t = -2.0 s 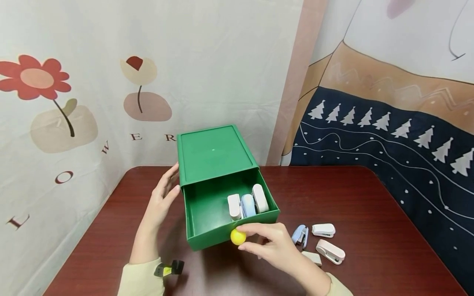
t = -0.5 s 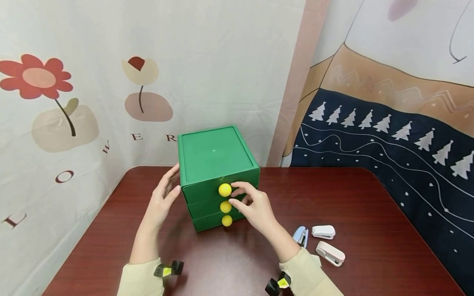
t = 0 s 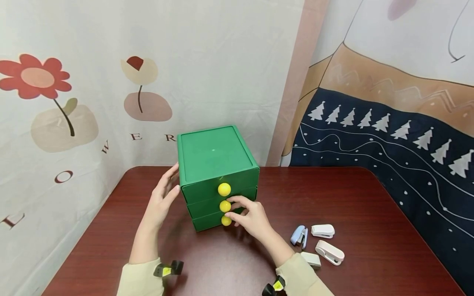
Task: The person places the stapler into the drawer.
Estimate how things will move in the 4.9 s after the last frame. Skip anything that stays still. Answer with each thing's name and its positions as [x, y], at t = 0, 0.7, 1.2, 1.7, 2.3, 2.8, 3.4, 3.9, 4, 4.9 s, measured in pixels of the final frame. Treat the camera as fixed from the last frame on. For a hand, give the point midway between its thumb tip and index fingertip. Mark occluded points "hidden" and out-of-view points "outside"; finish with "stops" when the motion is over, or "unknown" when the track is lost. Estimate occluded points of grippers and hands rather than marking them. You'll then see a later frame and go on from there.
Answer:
green drawer with yellow knob: [221, 205] [223, 211] [229, 218] [231, 225] stops
right hand: [219, 209] [223, 219] [230, 237] [235, 254] [240, 258] [279, 239] [316, 226] stops

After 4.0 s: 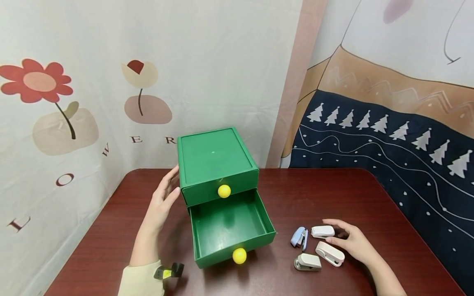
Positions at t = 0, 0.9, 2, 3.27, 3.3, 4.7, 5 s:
white mini stapler: [323, 232] [322, 227] [300, 214] [254, 218] [254, 218] [254, 233] [254, 233]
right hand: [319, 231] [318, 228] [296, 215] [250, 220] [249, 220] [283, 219] [288, 225]

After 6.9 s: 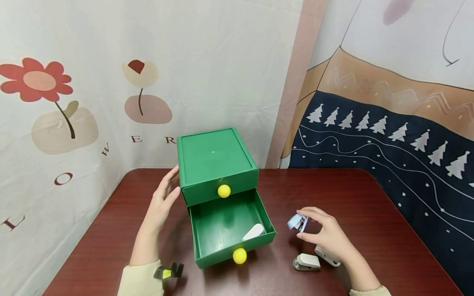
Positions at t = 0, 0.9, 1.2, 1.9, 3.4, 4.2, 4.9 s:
light blue mini stapler: [298, 223] [268, 212] [254, 210] [248, 211] [247, 220] stops
right hand: [290, 225] [261, 214] [247, 213] [240, 213] [278, 219] [305, 237] [315, 254]

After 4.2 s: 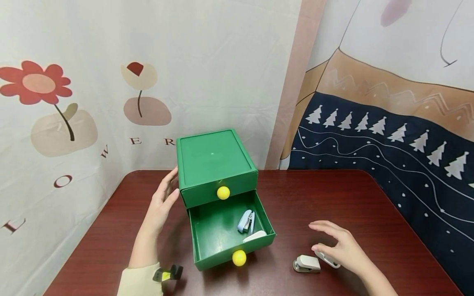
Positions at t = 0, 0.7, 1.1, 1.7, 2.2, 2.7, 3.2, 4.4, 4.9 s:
pale pink stapler: [328, 259] [328, 254] [329, 255] [327, 251] [323, 240] [310, 229] [292, 220] [241, 224] [234, 235]
right hand: [304, 238] [315, 255] [316, 255] [318, 251] [313, 240] [302, 229] [283, 221] [230, 227] [221, 232]

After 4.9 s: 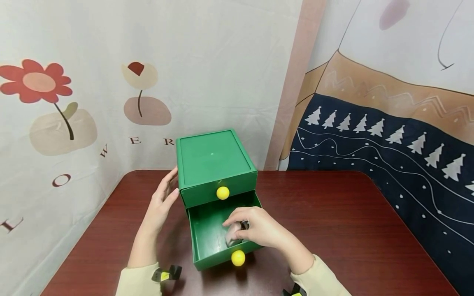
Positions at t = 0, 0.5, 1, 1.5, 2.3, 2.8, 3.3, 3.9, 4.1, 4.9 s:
green drawer with yellow knob: [224, 232] [224, 232] [224, 232] [229, 231] [228, 226] [224, 219] [221, 213] [220, 208] stops
right hand: [220, 232] [229, 230] [239, 254] [234, 265] [226, 253] [219, 229] [218, 216] [218, 212] [221, 214] [218, 226]

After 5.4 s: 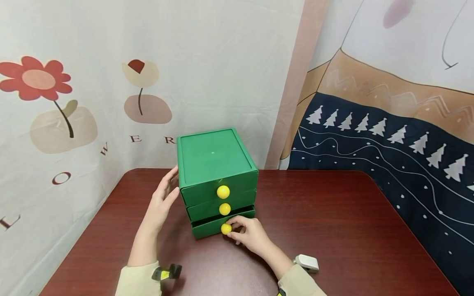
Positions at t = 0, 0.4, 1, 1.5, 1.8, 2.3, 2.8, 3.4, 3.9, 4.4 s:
green drawer with yellow knob: [221, 226] [225, 230] [227, 235] stops
cream mini stapler: [307, 263] [307, 263] [307, 263] [307, 263] [307, 263] [307, 263] [304, 264] [304, 263] [299, 255] [286, 238]
right hand: [220, 232] [223, 244] [228, 258] [238, 255] [256, 251] [282, 252] [292, 260] [294, 264] [290, 254] [277, 238]

